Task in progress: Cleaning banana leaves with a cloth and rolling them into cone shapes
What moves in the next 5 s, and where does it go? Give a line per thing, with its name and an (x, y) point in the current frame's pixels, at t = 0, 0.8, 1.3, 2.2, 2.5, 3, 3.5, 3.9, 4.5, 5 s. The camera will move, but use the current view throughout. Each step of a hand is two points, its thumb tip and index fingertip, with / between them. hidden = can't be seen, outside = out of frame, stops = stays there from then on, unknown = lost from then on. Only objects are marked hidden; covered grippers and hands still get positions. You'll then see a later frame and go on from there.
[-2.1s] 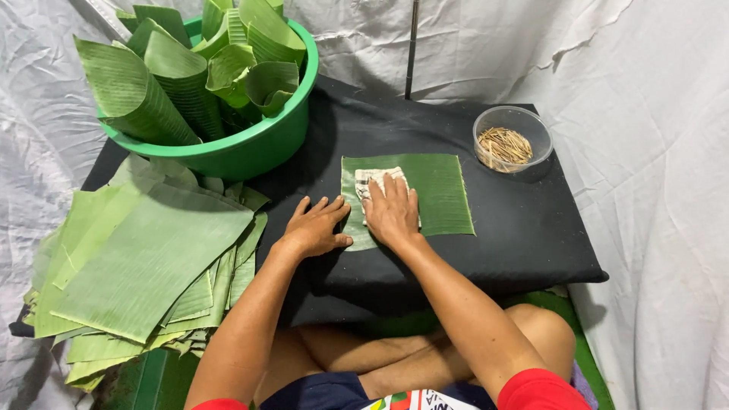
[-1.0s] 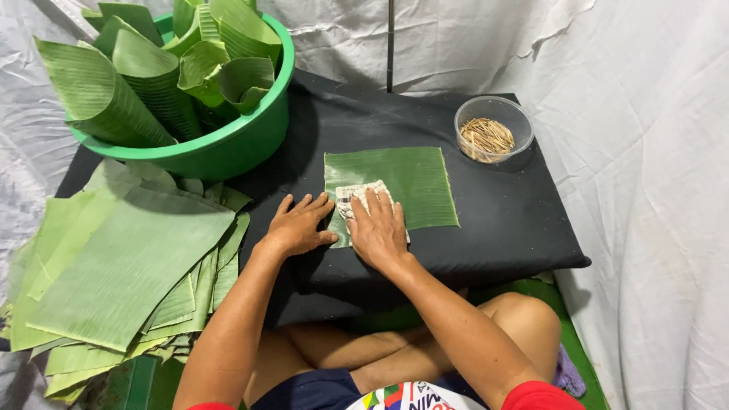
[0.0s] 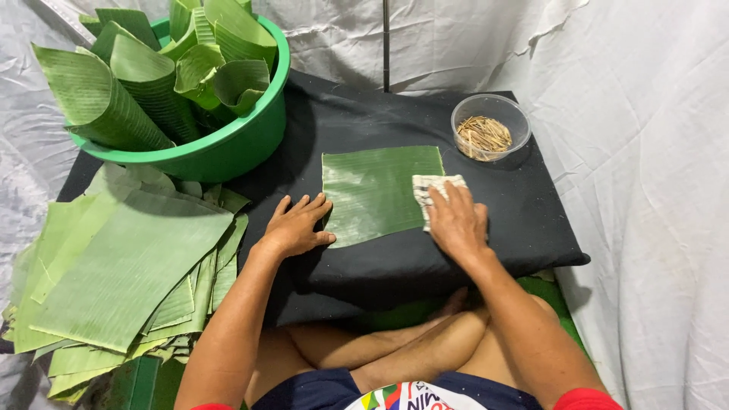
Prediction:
rectangular banana leaf piece: (384, 194) (387, 197) (399, 196) (378, 190) (362, 176) (356, 187) (372, 209) (382, 201) stops
white checked cloth: (441, 199) (498, 209) (498, 209) (498, 209) (498, 209) (498, 209) (498, 209) (498, 209) (482, 194) (353, 215)
left hand: (334, 238)/(328, 204) (370, 199)/(366, 172) (387, 183)/(380, 150) (349, 151)/(346, 145) (317, 172)/(315, 169) (315, 189)/(309, 188) (305, 198)/(284, 196) (336, 235)/(333, 217) (325, 234)/(326, 224) (328, 240)/(324, 213)
right hand: (431, 207)/(432, 191) (435, 220)/(446, 197) (437, 220)/(446, 205) (431, 210)/(449, 185) (429, 196)/(437, 195) (395, 225)/(389, 232) (418, 212)/(420, 196) (448, 183)/(455, 158) (479, 196)/(479, 189) (341, 228)/(345, 205)

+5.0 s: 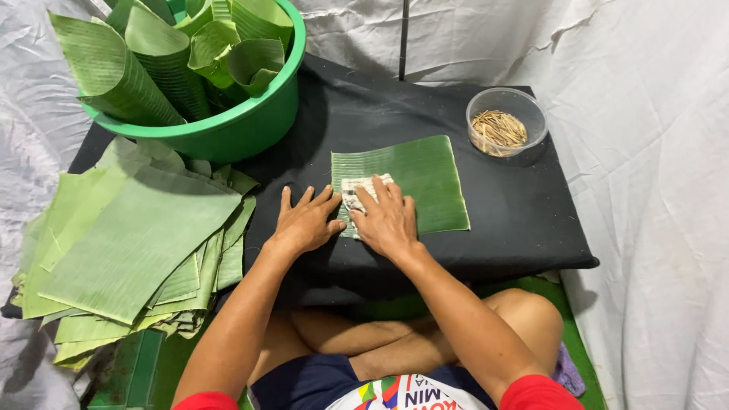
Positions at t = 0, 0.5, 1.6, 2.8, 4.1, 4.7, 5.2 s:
white checked cloth: (367, 200) (442, 187) (438, 169) (382, 168) (436, 171) (430, 198) (503, 200)
left hand: (341, 223)/(337, 197) (342, 225)/(338, 197) (342, 224)/(338, 197) (344, 224)/(340, 197) (343, 223)/(338, 197) (346, 223)/(340, 197) (347, 198)/(347, 173)
right hand: (354, 213)/(359, 190) (428, 196)/(435, 175) (418, 176)/(425, 158) (362, 177)/(364, 159) (415, 177)/(421, 159) (411, 208)/(412, 187) (463, 191)/(460, 173)

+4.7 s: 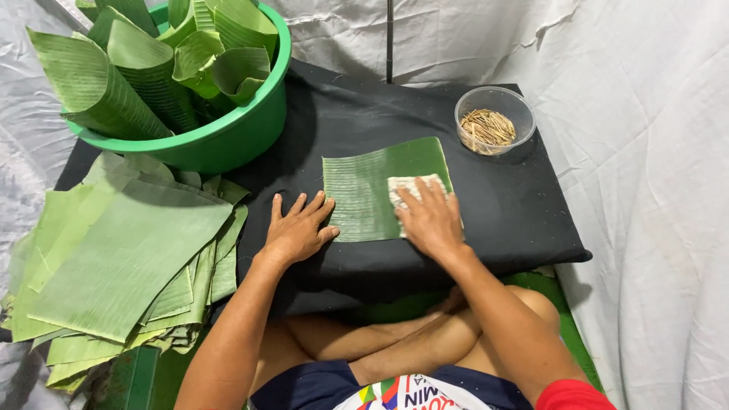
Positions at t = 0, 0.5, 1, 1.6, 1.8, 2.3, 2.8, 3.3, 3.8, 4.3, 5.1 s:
rectangular banana leaf piece: (384, 192) (384, 192) (389, 190) (369, 133) (373, 117) (372, 186) (378, 182) stops
white checked cloth: (418, 200) (489, 199) (480, 205) (480, 205) (480, 205) (473, 191) (431, 182) (366, 197) (432, 183) (373, 183) (353, 172)
left hand: (336, 229)/(329, 203) (336, 204)/(335, 179) (344, 199)/(344, 145) (313, 119)/(320, 110) (306, 147)/(321, 142) (330, 229)/(340, 219) (326, 223)/(321, 197) stops
right hand: (400, 211)/(400, 191) (450, 192)/(447, 175) (416, 180)/(406, 139) (436, 102)/(419, 95) (442, 120)/(428, 123) (458, 214)/(465, 187) (437, 192)/(434, 180) (361, 208)/(357, 193) (426, 191)/(426, 178) (367, 194)/(367, 177) (344, 182)/(343, 168)

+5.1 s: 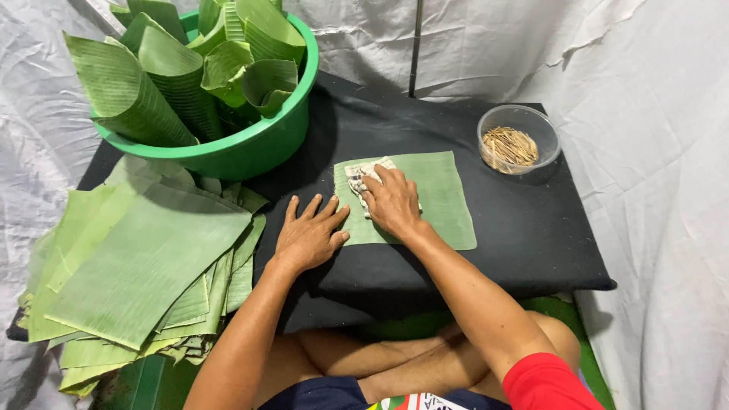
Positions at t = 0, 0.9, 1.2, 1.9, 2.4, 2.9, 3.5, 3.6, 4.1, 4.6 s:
rectangular banana leaf piece: (412, 198) (412, 198) (412, 198) (436, 209) (431, 228) (420, 227) (419, 243) stops
white checked cloth: (376, 184) (492, 208) (519, 210) (524, 223) stops
left hand: (346, 234)/(345, 209) (348, 232)/(347, 208) (371, 193)/(369, 172) (374, 172)/(377, 164) (368, 181)/(371, 172) (394, 212)/(394, 192) (395, 212)/(395, 191) (396, 212)/(395, 192) (388, 206)/(394, 161) (394, 208)/(400, 195)
right hand: (366, 193)/(365, 179) (488, 220)/(485, 203) (513, 220)/(508, 204) (508, 223)/(509, 205) (457, 206)/(459, 184) (455, 217)/(460, 185) (461, 219)/(440, 210) (460, 219)/(438, 213) (457, 218)/(435, 220) (465, 229)/(453, 209)

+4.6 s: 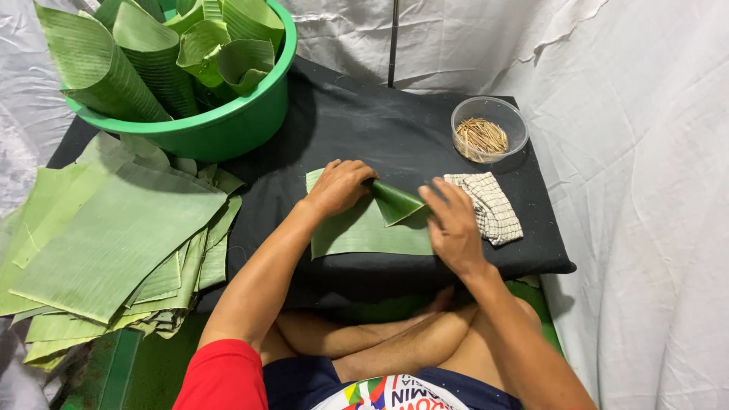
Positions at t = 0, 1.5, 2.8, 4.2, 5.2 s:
rectangular banana leaf piece: (376, 218) (373, 221) (366, 210) (394, 210) (419, 220)
left hand: (368, 193)/(374, 180) (329, 194)/(341, 174) (331, 185)/(333, 171) (326, 192)/(329, 163) (351, 241)/(349, 233)
right hand: (432, 210)/(419, 190) (424, 216)/(417, 231) (461, 197)/(425, 193) (426, 218)/(427, 205) (433, 224)/(427, 212)

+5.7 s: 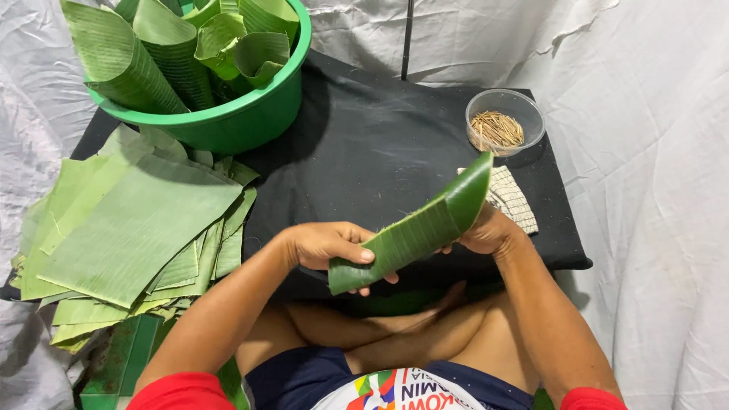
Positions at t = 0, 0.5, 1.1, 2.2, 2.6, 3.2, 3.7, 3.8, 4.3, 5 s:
rectangular banana leaf piece: (415, 231) (408, 157) (395, 190) (385, 203) (378, 203) (376, 202) (379, 195) (381, 190) (377, 194) (373, 204)
left hand: (372, 258)/(392, 261) (390, 224)/(392, 196) (385, 184)/(363, 109) (403, 200)/(383, 152) (389, 191)/(369, 147) (386, 190)/(361, 154) (372, 180)/(348, 142) (374, 197)/(348, 146) (383, 196)/(375, 187) (370, 195)/(364, 191)
right hand: (445, 211)/(435, 209) (392, 206)/(418, 172) (389, 239)/(399, 221) (388, 238)/(401, 180) (381, 246)/(396, 183) (367, 251)/(393, 186) (407, 227)/(399, 178) (406, 227)/(403, 175) (404, 232)/(407, 174) (387, 212)/(389, 203)

